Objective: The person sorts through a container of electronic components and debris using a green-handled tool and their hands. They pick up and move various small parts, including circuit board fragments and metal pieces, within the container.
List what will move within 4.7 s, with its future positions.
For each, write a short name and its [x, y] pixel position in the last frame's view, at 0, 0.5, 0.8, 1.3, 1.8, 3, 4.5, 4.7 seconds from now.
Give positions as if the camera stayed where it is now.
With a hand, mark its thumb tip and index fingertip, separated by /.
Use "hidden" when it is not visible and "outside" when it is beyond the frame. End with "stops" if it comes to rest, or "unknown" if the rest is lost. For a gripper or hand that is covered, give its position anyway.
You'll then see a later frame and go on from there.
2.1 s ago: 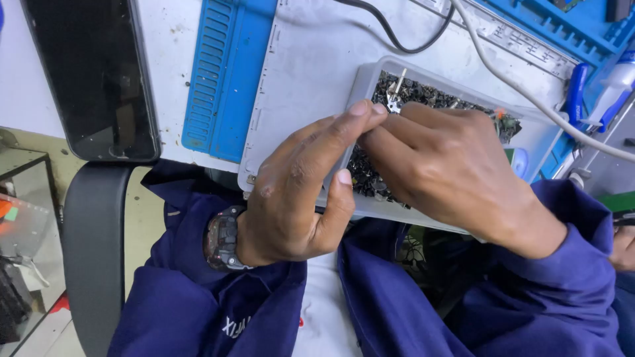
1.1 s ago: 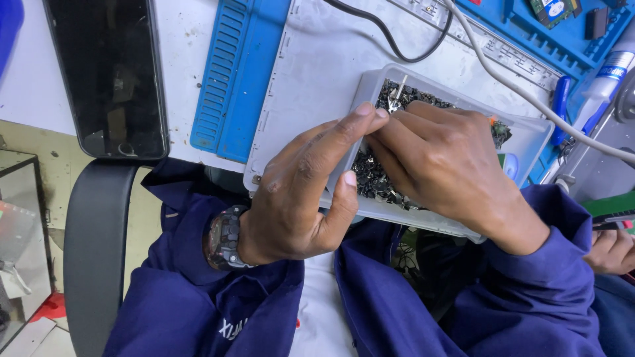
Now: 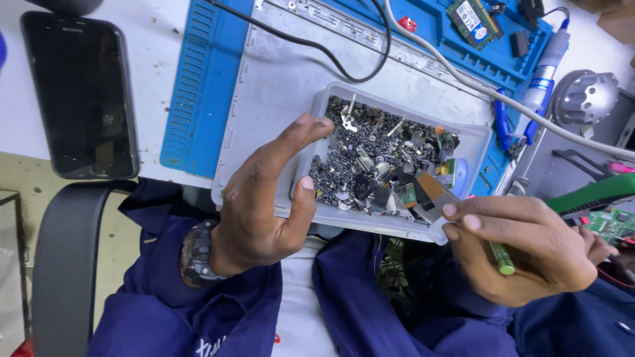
green-handled screwdriver: [499, 255] [500, 244] [503, 258] [512, 268] [504, 262] [583, 236] [511, 190] [532, 193]
tiny silver screw: hidden hidden hidden [458, 239] [459, 264] [559, 184] [486, 172] [486, 175]
right hand: [445, 219]/[468, 217] [437, 219]/[486, 214] [440, 226]/[458, 231] [450, 235]/[468, 241] [446, 264]/[464, 265] [574, 183]/[567, 186] [499, 174]/[498, 174] [518, 181]/[519, 175]

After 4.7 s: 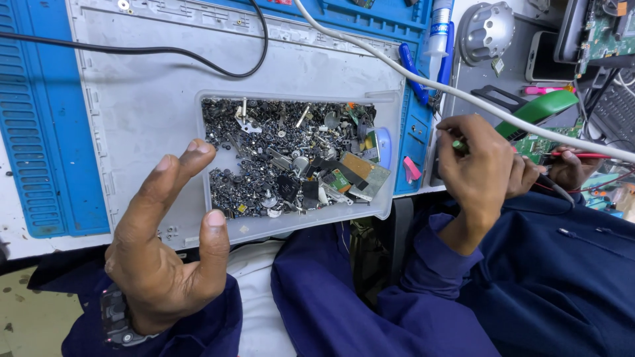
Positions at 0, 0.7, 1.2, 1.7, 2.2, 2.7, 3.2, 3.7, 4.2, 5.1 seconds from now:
green-handled screwdriver: [459, 145] [380, 150] [345, 102] [347, 106] [343, 105] [341, 106] [336, 111] stops
pile of small screws and scrap parts: [284, 157] [284, 157] [301, 148] [293, 161] [297, 160] [296, 161] [299, 159] [310, 154] [301, 147] [303, 153]
left hand: [213, 210]/[168, 165] [232, 212]/[209, 171] [304, 158]/[303, 157] [273, 145]/[290, 129] [276, 155]/[293, 133] [267, 168]/[290, 143] [342, 219]/[304, 181] [381, 205]/[301, 120] [367, 230]/[307, 157] [363, 241]/[283, 152]
right hand: [445, 135]/[444, 130] [358, 157]/[371, 120] [354, 95]/[342, 83] [363, 96]/[347, 86] [369, 97]/[347, 84] [365, 98]/[343, 87] [351, 102]/[336, 91] [347, 109]/[333, 94] stops

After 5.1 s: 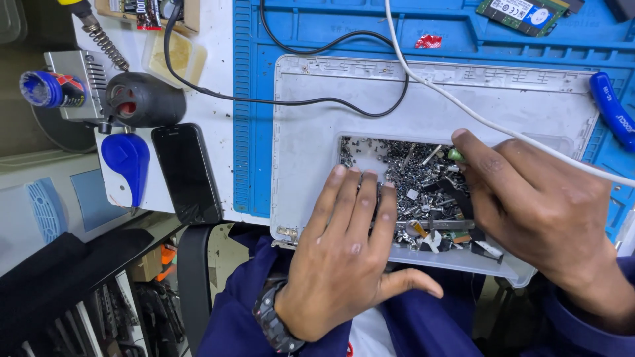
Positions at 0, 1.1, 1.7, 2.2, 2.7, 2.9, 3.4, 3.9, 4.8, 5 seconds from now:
long flat metal strip: [449, 225] [449, 225] [449, 225] [449, 225] [449, 225] [449, 225] [449, 225] [449, 225] [436, 218] [408, 166]
left hand: [448, 299]/[387, 188] [449, 268]/[401, 176] [441, 277]/[392, 191] [471, 302]/[422, 186] [470, 289]/[408, 173] [467, 323]/[420, 200] [467, 297]/[441, 175] [462, 276]/[407, 163] [470, 337]/[439, 246] [449, 290]/[397, 188]

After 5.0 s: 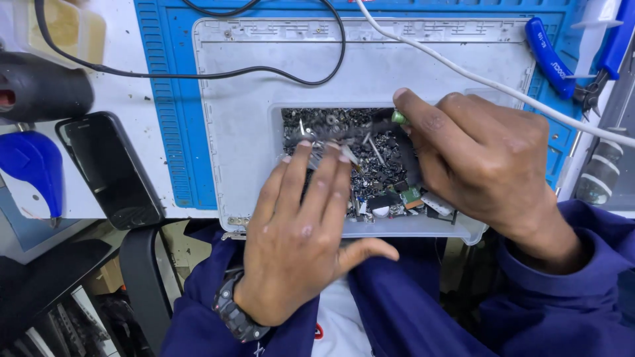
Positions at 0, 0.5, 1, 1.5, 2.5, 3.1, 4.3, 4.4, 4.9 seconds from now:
green-handled screwdriver: [401, 117] [412, 119] [440, 110] [436, 109] [429, 111] [428, 112] [432, 113] stops
metal plate with copper patch: hidden hidden [366, 141] [351, 134] stops
pile of small screws and scrap parts: [365, 167] [357, 166] [381, 174] [387, 164] [380, 176] [373, 168] stops
long flat metal strip: [352, 132] [348, 113] stops
green circuit board fragment: [411, 196] [411, 196] [411, 196] [381, 185] hidden [308, 169] stops
small blue circuit board: hidden hidden [443, 180] [422, 189] [323, 167] [318, 162] hidden hidden hidden
left hand: [403, 257]/[343, 157] [465, 315]/[459, 215] [408, 240]/[338, 165] [441, 297]/[386, 207] [406, 265]/[344, 189] [429, 301]/[375, 204] [418, 293]/[403, 195] [418, 282]/[396, 182] [421, 275]/[405, 194]
right hand: [415, 111]/[402, 98] [423, 112]/[406, 96] [432, 115]/[425, 83] [435, 113]/[422, 84] stops

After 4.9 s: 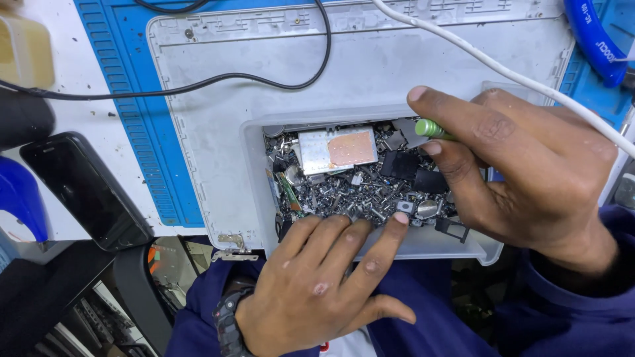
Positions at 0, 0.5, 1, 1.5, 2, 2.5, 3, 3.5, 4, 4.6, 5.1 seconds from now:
metal plate with copper patch: [338, 150] [338, 150] [338, 150] [338, 150] [338, 150] [338, 150] [338, 150] [338, 150] [340, 133] stops
pile of small screws and scrap parts: [359, 186] [356, 181] [358, 187] [355, 192] [359, 191] [356, 183] [359, 191] [359, 188] [363, 178] [362, 173] [361, 183]
left hand: [420, 318]/[401, 218] [427, 318]/[413, 215] [406, 323]/[380, 224] [423, 314]/[405, 221] [413, 328]/[364, 236] [432, 329]/[387, 210] [423, 331]/[373, 249] [430, 315]/[379, 230] [454, 299]/[404, 175] [430, 314]/[382, 214] [438, 325]/[379, 234]

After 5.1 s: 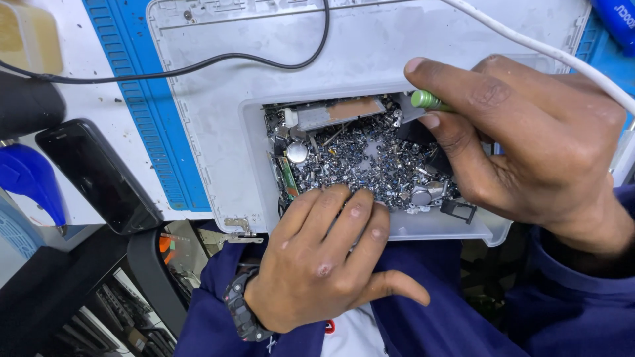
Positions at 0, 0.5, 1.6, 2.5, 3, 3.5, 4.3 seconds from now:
green-handled screwdriver: [429, 100] [428, 100] [429, 102] [414, 106] stops
pile of small screws and scrap parts: [361, 163] [360, 166] [360, 169] [351, 176] [384, 172] [354, 169] [353, 173]
left hand: [438, 303]/[380, 214] [432, 311]/[384, 210] [425, 298]/[366, 223] outside/[476, 226] [430, 274]/[367, 193] [467, 348]/[454, 214] [464, 350]/[442, 223]
right hand: [434, 97]/[415, 68] [428, 99]/[413, 71] [433, 97]/[415, 71] [428, 99]/[404, 80] stops

